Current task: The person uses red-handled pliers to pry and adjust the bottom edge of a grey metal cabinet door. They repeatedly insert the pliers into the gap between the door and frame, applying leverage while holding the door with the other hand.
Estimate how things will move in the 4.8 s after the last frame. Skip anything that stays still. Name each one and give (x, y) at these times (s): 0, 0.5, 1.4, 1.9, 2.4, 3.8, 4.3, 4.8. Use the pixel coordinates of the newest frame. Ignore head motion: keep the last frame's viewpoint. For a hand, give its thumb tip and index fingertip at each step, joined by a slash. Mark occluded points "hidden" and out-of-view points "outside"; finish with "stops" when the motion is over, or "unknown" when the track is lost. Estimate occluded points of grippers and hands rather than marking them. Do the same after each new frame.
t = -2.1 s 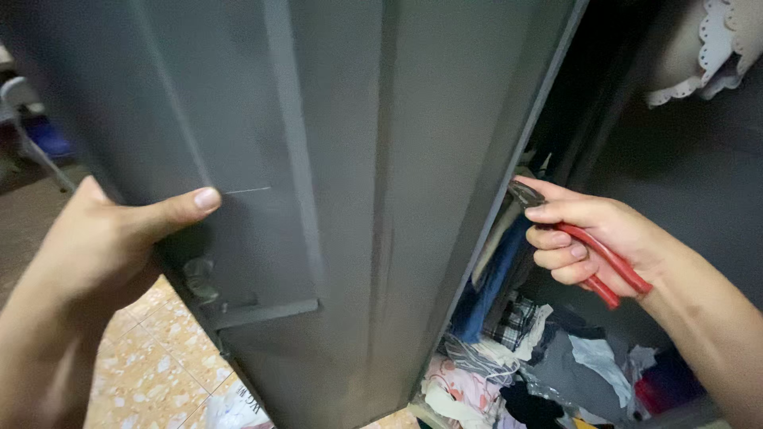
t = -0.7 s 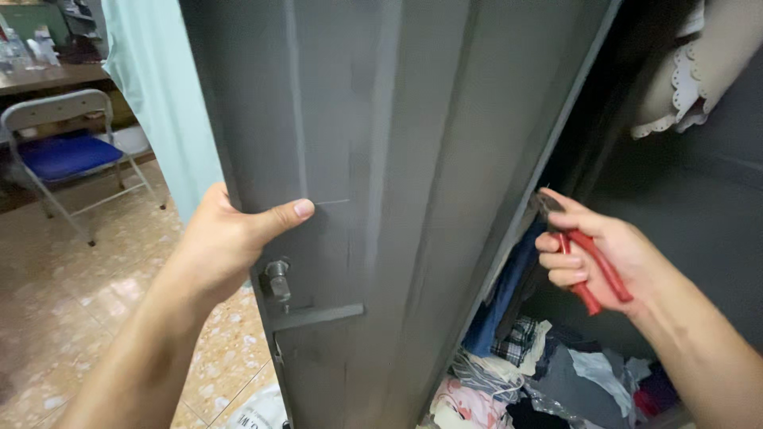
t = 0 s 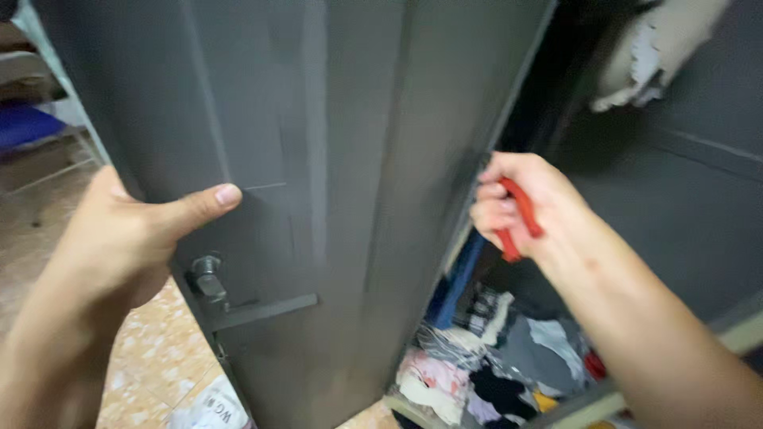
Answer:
red-handled pliers: (513, 209) (509, 225) (511, 233) (504, 230) (507, 231) (523, 227) (522, 239) (499, 246)
grey metal cabinet door: (322, 203) (311, 196) (315, 198) (317, 181) (327, 187) (335, 190) stops
left hand: (230, 197)/(229, 155) (222, 184)/(221, 145) (205, 184)/(202, 139) (228, 197)/(218, 177) (246, 186)/(242, 147) (245, 200)/(205, 213) (262, 170)/(264, 139) (245, 163)/(247, 131)
right hand: (480, 174)/(494, 176) (501, 200)/(493, 189) (493, 230)/(453, 190) (484, 220)/(468, 177) (484, 221)/(465, 185) (499, 213)/(496, 171) (520, 222)/(503, 217) (490, 219)/(486, 237)

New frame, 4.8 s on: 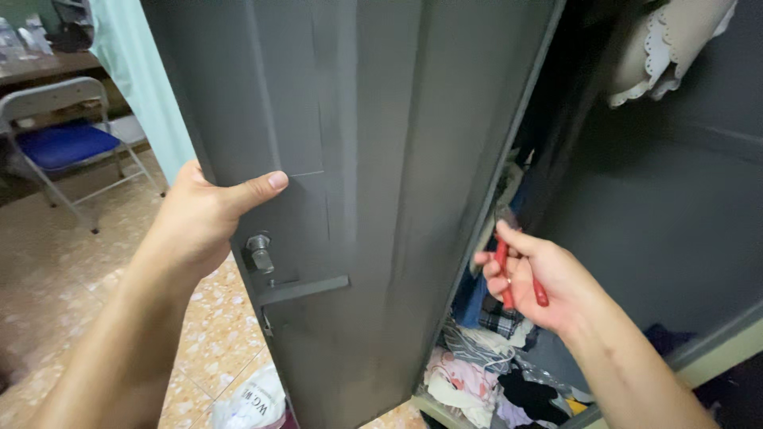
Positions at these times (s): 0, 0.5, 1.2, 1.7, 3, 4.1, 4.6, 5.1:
red-handled pliers: (514, 254) (493, 233) (464, 219) (465, 222) (473, 238) (465, 250) (448, 245) (449, 254)
grey metal cabinet door: (358, 197) (351, 202) (348, 208) (345, 211) (351, 212) (319, 236) stops
left hand: (282, 180)/(284, 151) (277, 184)/(279, 157) (274, 189)/(275, 162) (272, 189)/(276, 162) (278, 191)/(280, 164) (266, 192)/(278, 177) stops
right hand: (505, 228)/(501, 245) (507, 200)/(491, 221) (482, 194)/(472, 209) (474, 193)/(482, 221) (482, 216)/(484, 238) (479, 218)/(472, 245) (459, 213)/(449, 227) (464, 222)/(456, 239)

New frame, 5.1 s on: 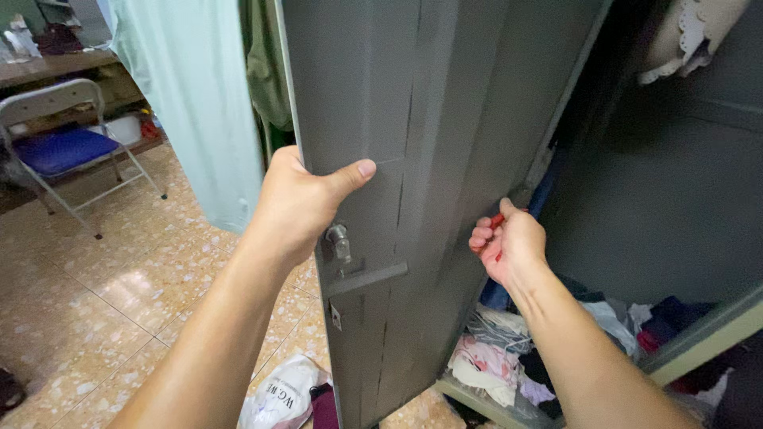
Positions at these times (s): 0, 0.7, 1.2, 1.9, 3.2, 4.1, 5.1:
red-handled pliers: (494, 230) (501, 233) (498, 226) (496, 237) (499, 248) (505, 257) (509, 266)
grey metal cabinet door: (411, 203) (417, 199) (412, 199) (422, 195) (433, 191) (434, 195) (439, 196)
left hand: (370, 167)/(371, 154) (375, 162)/(377, 153) (371, 162)/(371, 152) (378, 166)/(373, 153) (382, 164)/(376, 145) (386, 164)/(378, 145) (389, 165)/(379, 143)
right hand: (507, 200)/(500, 216) (511, 199)/(509, 223) (511, 199)/(506, 221) (506, 210)/(495, 226) (510, 223)/(498, 236) (504, 250)/(493, 245) (512, 261)/(497, 253)

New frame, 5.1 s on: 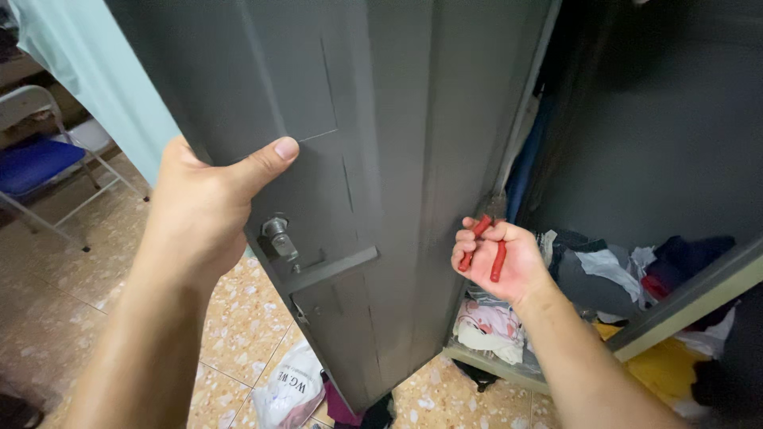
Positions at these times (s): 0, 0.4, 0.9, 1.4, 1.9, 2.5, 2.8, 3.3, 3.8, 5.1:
red-handled pliers: (486, 238) (480, 243) (468, 245) (467, 251) (470, 250) (459, 259) (461, 252) (450, 257) (462, 267) (464, 269)
grey metal cabinet door: (370, 179) (374, 181) (359, 181) (354, 179) (356, 180) (365, 181) (355, 179) (350, 178) (344, 180) (360, 180)
left hand: (290, 147)/(281, 117) (298, 149)/(285, 114) (285, 150)/(278, 125) (277, 145)/(269, 110) (279, 145)/(269, 112) (291, 149)/(281, 112) (287, 143)/(280, 111) (276, 143)/(262, 105) (268, 138)/(252, 100) (273, 136)/(266, 99)
right hand: (489, 233)/(472, 224) (477, 243)/(474, 234) (467, 243)/(452, 232) (468, 248)/(447, 236) (470, 246)/(449, 234) (457, 250)/(451, 242) (457, 247)/(442, 237) (446, 253)/(443, 247) (458, 264)/(450, 256) (463, 266)/(449, 256)

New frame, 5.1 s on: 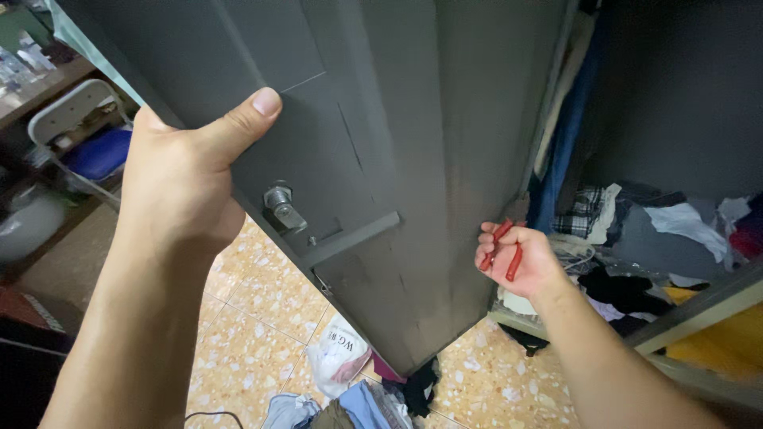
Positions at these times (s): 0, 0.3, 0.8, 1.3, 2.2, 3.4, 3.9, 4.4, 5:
red-handled pliers: (504, 242) (506, 249) (500, 254) (486, 263) (504, 267) (503, 288) (496, 280) (489, 286) (627, 261)
grey metal cabinet door: (376, 149) (374, 148) (382, 148) (373, 154) (386, 147) (396, 157) (400, 153) (402, 149) (379, 119)
left hand: (272, 103)/(263, 59) (267, 93)/(252, 51) (282, 98)/(264, 49) (275, 104)/(261, 60) (264, 91)/(260, 62) (262, 99)/(282, 81) unknown
right hand: (503, 239)/(488, 227) (504, 247)/(489, 237) (496, 254)/(486, 242) (482, 257)/(478, 246) (501, 262)/(484, 253) (500, 287)/(493, 278) (495, 277)/(487, 267) (488, 282)/(487, 273) (629, 234)/(594, 216)

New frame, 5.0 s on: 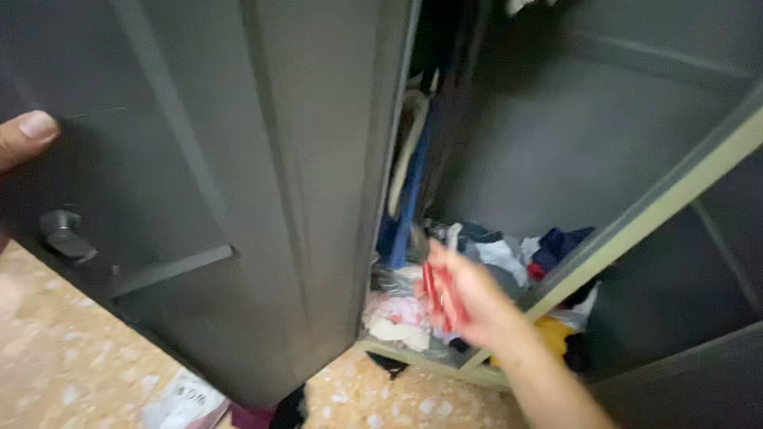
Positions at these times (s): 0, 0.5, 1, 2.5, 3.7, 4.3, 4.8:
red-handled pliers: (436, 280) (444, 200) (445, 199) (429, 208) (415, 226) (406, 219) (402, 217)
grey metal cabinet door: (215, 167) (228, 167) (231, 175) (204, 171) (226, 183) (219, 184) (219, 184)
left hand: (59, 131)/(99, 133) (89, 135)/(117, 142) (99, 142)/(122, 158) (47, 149)/(40, 84) (77, 172)/(75, 125) outside outside
right hand: (434, 259)/(416, 245) (432, 175)/(411, 152) (426, 184)/(407, 155) (411, 165)/(420, 194) (398, 185)/(398, 179) (394, 176)/(396, 200) (387, 175)/(394, 204)

